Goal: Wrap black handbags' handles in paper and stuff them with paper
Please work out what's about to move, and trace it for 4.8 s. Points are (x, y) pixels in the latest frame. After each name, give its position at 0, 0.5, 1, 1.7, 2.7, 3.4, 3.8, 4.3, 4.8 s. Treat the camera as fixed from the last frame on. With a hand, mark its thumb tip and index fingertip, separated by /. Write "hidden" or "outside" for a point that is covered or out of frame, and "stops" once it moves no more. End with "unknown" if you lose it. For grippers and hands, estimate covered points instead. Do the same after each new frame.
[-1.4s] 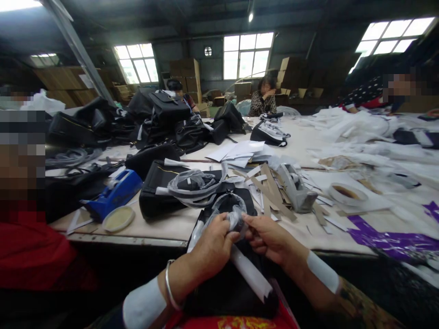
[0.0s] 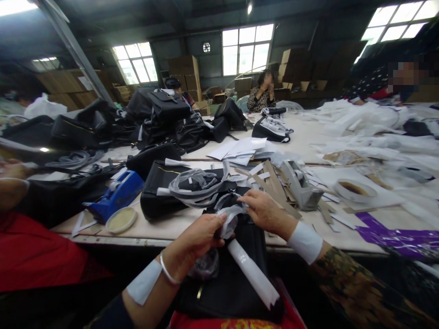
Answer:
black handbag with wrapped straps: (228, 260) (228, 258) (228, 260) (230, 264) (225, 261) (226, 259) (224, 256) (217, 254) (220, 252)
left hand: (231, 214)/(232, 225) (234, 217)/(231, 230) (235, 219)/(232, 232) (229, 215)/(231, 224) (232, 215)/(232, 224) (249, 248)/(254, 255) (250, 260)/(252, 255) (244, 257)/(250, 250) (245, 255)/(250, 246)
right hand: (245, 206)/(239, 202) (233, 203)/(237, 207) (235, 206)/(239, 210) (243, 201)/(243, 203) (254, 293)/(271, 304) (252, 262)/(256, 282) (251, 259)/(253, 281) (269, 236)/(274, 248) (264, 187)/(264, 186)

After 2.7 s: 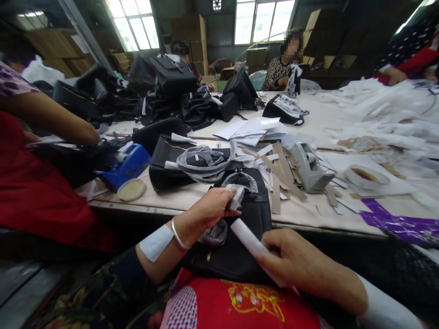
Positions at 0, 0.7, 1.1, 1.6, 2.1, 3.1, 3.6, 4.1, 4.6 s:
black handbag with wrapped straps: (232, 228) (233, 227) (230, 224) (224, 222) (226, 221) (226, 218) (234, 216) (235, 219) (232, 222)
small white paper strip: hidden hidden hidden hidden hidden (290, 177) (281, 285) (280, 247) (255, 220)
left hand: (240, 188)/(240, 197) (256, 218)/(259, 225) (256, 229)/(257, 225) (251, 226)/(256, 221) (251, 225)/(255, 218) (251, 223)/(257, 217) (251, 221)/(256, 221) (248, 219)/(253, 220) (251, 224)/(255, 220)
right hand: (258, 255)/(272, 265) (259, 230)/(259, 247) (257, 228)/(257, 247) (274, 210)/(277, 222) (272, 167)/(273, 166) (297, 170)/(290, 170) (284, 274)/(279, 284) (291, 256)/(278, 246) (257, 221)/(255, 227)

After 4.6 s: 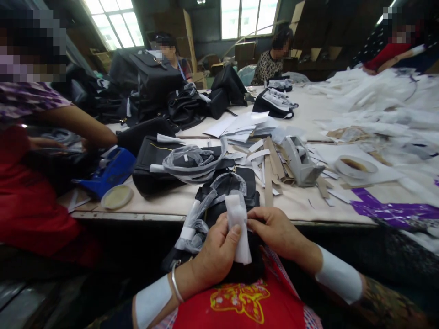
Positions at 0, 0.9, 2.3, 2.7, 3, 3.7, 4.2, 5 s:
black handbag with wrapped straps: (221, 226) (208, 232) (211, 229) (207, 234) (206, 235) (208, 231) (209, 232) (212, 226)
small white paper strip: (246, 221) (240, 216) (226, 220) (225, 225) (225, 227) (230, 227) (230, 234) (233, 235)
left hand: (240, 227)/(245, 221) (238, 235)/(240, 224) (238, 232)/(241, 231) (241, 233)/(239, 233) (242, 244)/(241, 240) (244, 237)/(241, 235) (241, 237)/(239, 230) (242, 242)/(244, 245)
right hand: (247, 222)/(245, 229) (236, 226)/(235, 215) (278, 259)/(256, 225) (237, 233)/(228, 243) (229, 229)/(224, 238) (233, 228)/(224, 226) (234, 228)/(234, 233) (246, 243)/(235, 237)

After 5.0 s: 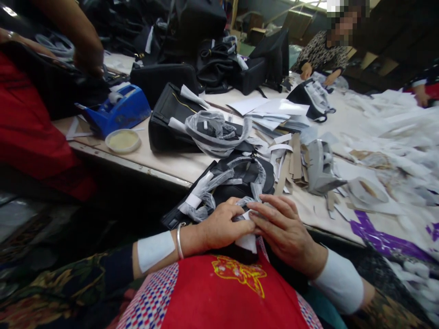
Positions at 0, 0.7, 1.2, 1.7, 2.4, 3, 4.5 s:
small white paper strip: (246, 216) (254, 214) stops
left hand: (253, 225)/(253, 228) (259, 216)/(256, 227) (258, 215)/(260, 210) (256, 216)/(258, 222) (256, 222)/(258, 223) (258, 220)/(259, 222) (252, 218)/(252, 223)
right hand: (259, 227)/(249, 218) (365, 178)/(362, 176) (343, 166)/(340, 167) (326, 187)/(328, 195) (260, 220)/(264, 235) (266, 231)/(257, 219) (280, 216)/(269, 201)

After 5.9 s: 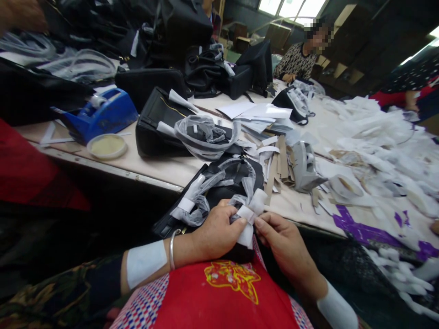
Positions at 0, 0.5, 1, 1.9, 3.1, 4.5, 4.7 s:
black handbag with wrapped straps: (218, 207) (221, 204) (222, 205) (226, 210) (220, 212) (265, 214) (254, 218)
small white paper strip: (246, 214) (248, 214) (251, 216) (256, 214) (244, 214) hidden hidden
left hand: (245, 220)/(246, 225) (248, 221)/(249, 226) (253, 227)/(253, 224) (257, 226)/(254, 198) (195, 189)/(192, 182) (196, 225)/(196, 230) (208, 192)/(209, 189)
right hand: (256, 219)/(257, 232) (258, 218)/(261, 234) (253, 216)/(246, 224) (265, 224)/(252, 204) (264, 223)/(255, 222) (271, 245)/(271, 206) (310, 219)/(302, 209)

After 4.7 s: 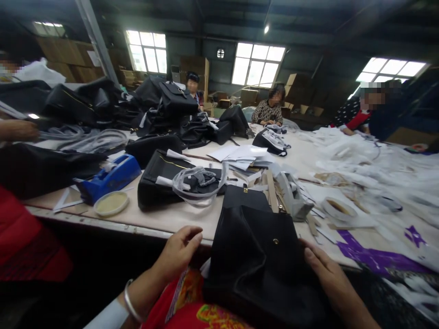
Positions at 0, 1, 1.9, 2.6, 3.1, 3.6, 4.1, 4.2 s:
black handbag with wrapped straps: (255, 259) (248, 265) (246, 264) (243, 264) (240, 264) (241, 263) (237, 254) (237, 254)
left hand: (202, 236)/(204, 233) (219, 277)/(206, 272) (212, 244)/(208, 220) (206, 238)/(201, 236) (203, 242)/(203, 240) (211, 249)/(206, 242) (207, 244)/(204, 226) (207, 244)/(204, 227)
right hand: (306, 251)/(300, 240) (271, 253)/(265, 244) (271, 240)/(263, 236) (264, 242)/(266, 238) (263, 240)/(264, 236) (262, 252)/(265, 244) (276, 260)/(285, 279) (273, 278)/(282, 293)

